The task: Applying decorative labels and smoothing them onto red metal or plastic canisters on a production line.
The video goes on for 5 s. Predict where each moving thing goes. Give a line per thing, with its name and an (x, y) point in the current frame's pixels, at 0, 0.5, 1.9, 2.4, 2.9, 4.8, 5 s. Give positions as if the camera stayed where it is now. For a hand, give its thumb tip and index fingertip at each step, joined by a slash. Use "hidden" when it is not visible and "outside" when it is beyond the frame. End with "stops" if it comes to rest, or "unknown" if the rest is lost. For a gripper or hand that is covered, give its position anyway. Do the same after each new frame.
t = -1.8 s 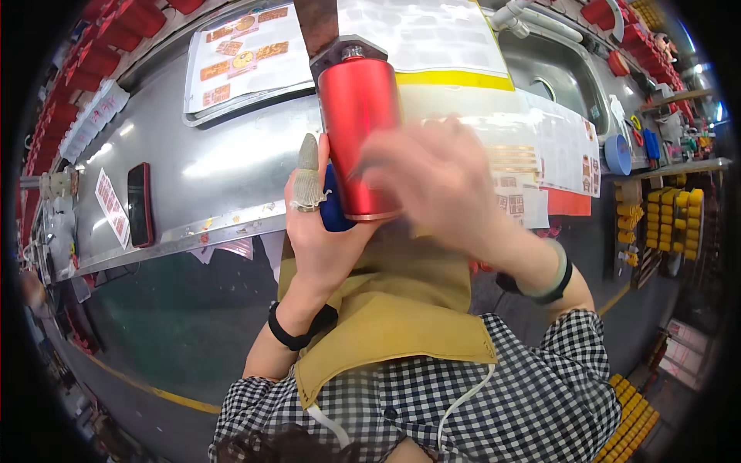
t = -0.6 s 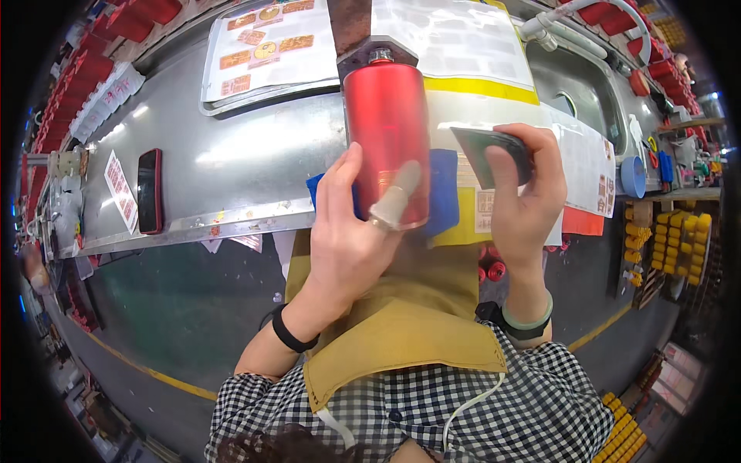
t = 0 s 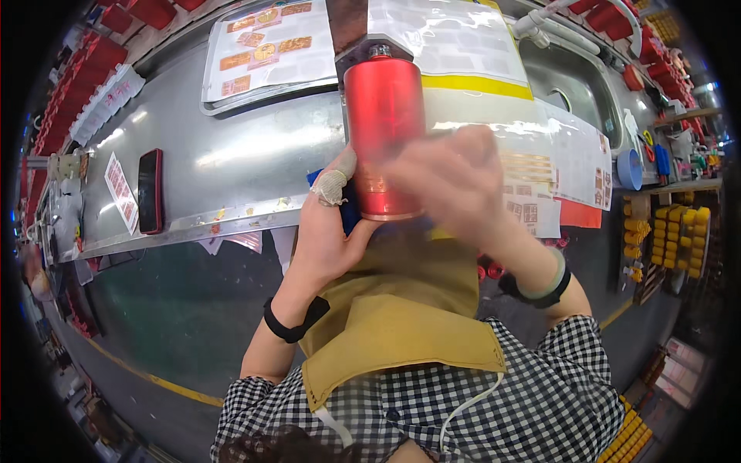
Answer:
black scraper: (475, 173) (490, 198) (462, 211) (476, 199) (555, 169) hidden hidden
left hand: (377, 212)/(350, 153) (377, 206)/(377, 156) (370, 213)/(385, 209) (392, 210)/(374, 158) (393, 206)/(355, 133) (400, 209)/(340, 113) (393, 165)/(333, 95)
right hand: (407, 184)/(409, 175) (487, 192)/(497, 179) (457, 198)/(462, 190) (475, 185)/(479, 174) (535, 158)/(552, 162) (442, 126)/(427, 121) (405, 116)/(393, 108)

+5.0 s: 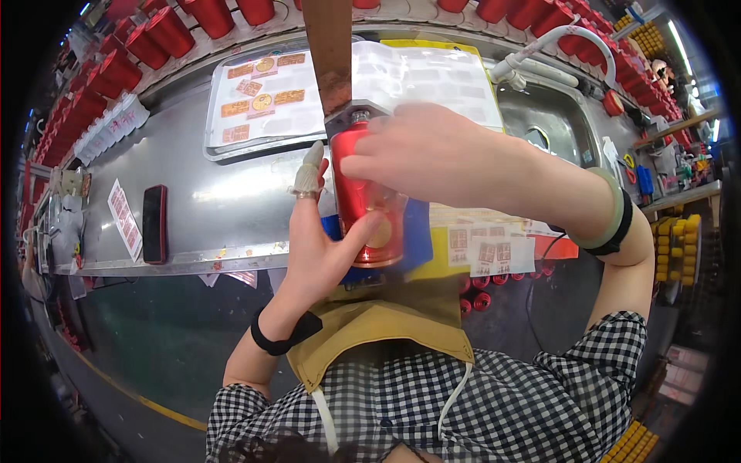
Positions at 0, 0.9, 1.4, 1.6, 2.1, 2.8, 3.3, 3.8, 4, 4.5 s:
black scraper: hidden (398, 135) (402, 134) (404, 133) (415, 141) (421, 166) stops
left hand: (376, 218)/(325, 154) (374, 195)/(342, 151) (380, 197)/(344, 153) (380, 198)/(342, 153) (374, 195)/(341, 151) (356, 162)/(340, 135) (360, 161)/(340, 134) (357, 165)/(337, 135) (362, 169)/(339, 136) (357, 164)/(338, 135)
right hand: (386, 176)/(376, 170) (368, 139)/(382, 130) (363, 140)/(379, 130) (362, 141)/(379, 132) (378, 134)/(382, 132) (379, 165)/(389, 132) (374, 166)/(387, 134) (371, 177)/(390, 134) (371, 179)/(391, 134) (374, 172)/(389, 134)

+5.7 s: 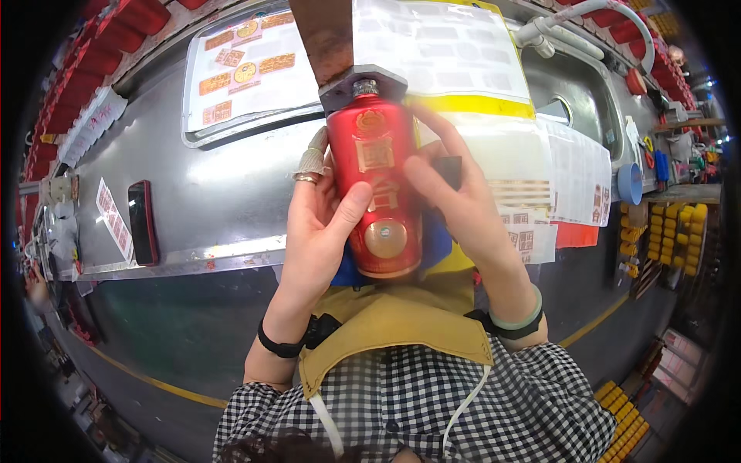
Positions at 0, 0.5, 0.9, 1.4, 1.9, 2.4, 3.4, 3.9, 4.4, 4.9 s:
black scraper: (445, 172) (442, 175) (448, 170) (446, 178) (444, 172) (441, 160) (436, 138) (435, 138) (433, 133) (444, 101)
left hand: (364, 182)/(333, 131) (361, 180)/(334, 131) (354, 176)/(335, 131) (355, 180)/(342, 135) (355, 179)/(344, 135) (340, 172)/(333, 130) (362, 145)/(338, 103) (345, 137)/(339, 106) (373, 187)/(374, 108) (338, 178)/(327, 99)
right hand: (394, 175)/(414, 111) (385, 189)/(412, 115) (407, 161)/(411, 113) (388, 198)/(414, 113) (401, 179)/(416, 114) (443, 185)/(432, 176) (392, 132)/(400, 103) (397, 128)/(401, 104) (414, 129)/(402, 105) (457, 96)/(444, 57)

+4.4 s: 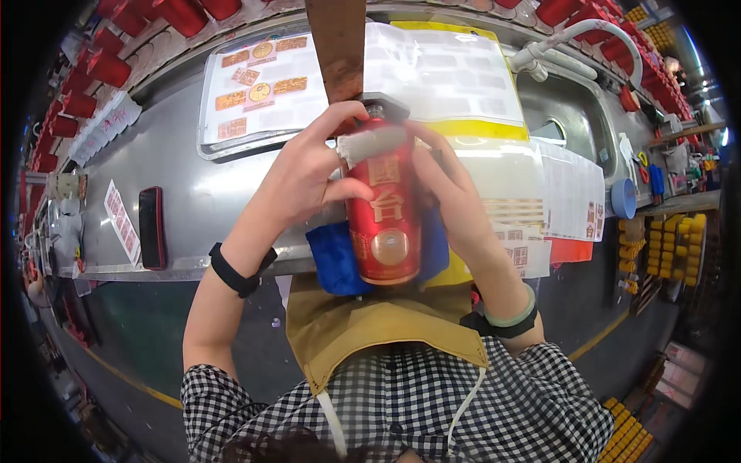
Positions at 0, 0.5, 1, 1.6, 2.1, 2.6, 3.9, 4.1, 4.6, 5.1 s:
red metallic bottle: (383, 199) (381, 199) (381, 199) (382, 195) (380, 201) (367, 193) (383, 200) stops
black scraper: (433, 154) (442, 125) (356, 116) (371, 272) (400, 238) (431, 201) (386, 224) (399, 79) (470, 79) (364, 201)
gold Chinese-character decal: (386, 179) (384, 181) (384, 181) (384, 180) (380, 183) (354, 172) (382, 179) stops
left hand: (378, 201)/(380, 131) (347, 192)/(338, 121) (240, 218)/(293, 147) (284, 178)/(333, 153) (334, 181)/(359, 158) (296, 170)/(323, 159) (325, 179)/(346, 162) (284, 187)/(318, 152) (400, 218)/(383, 153) (324, 181)/(339, 155)
right hand: (416, 150)/(405, 129) (453, 120)/(443, 86) (383, 141)/(373, 131) (398, 253)/(383, 254) (419, 239)/(404, 233) (430, 212)/(445, 195) (407, 223)/(398, 206) (421, 92)/(411, 76) (469, 85)/(466, 58) (394, 228)/(377, 215)

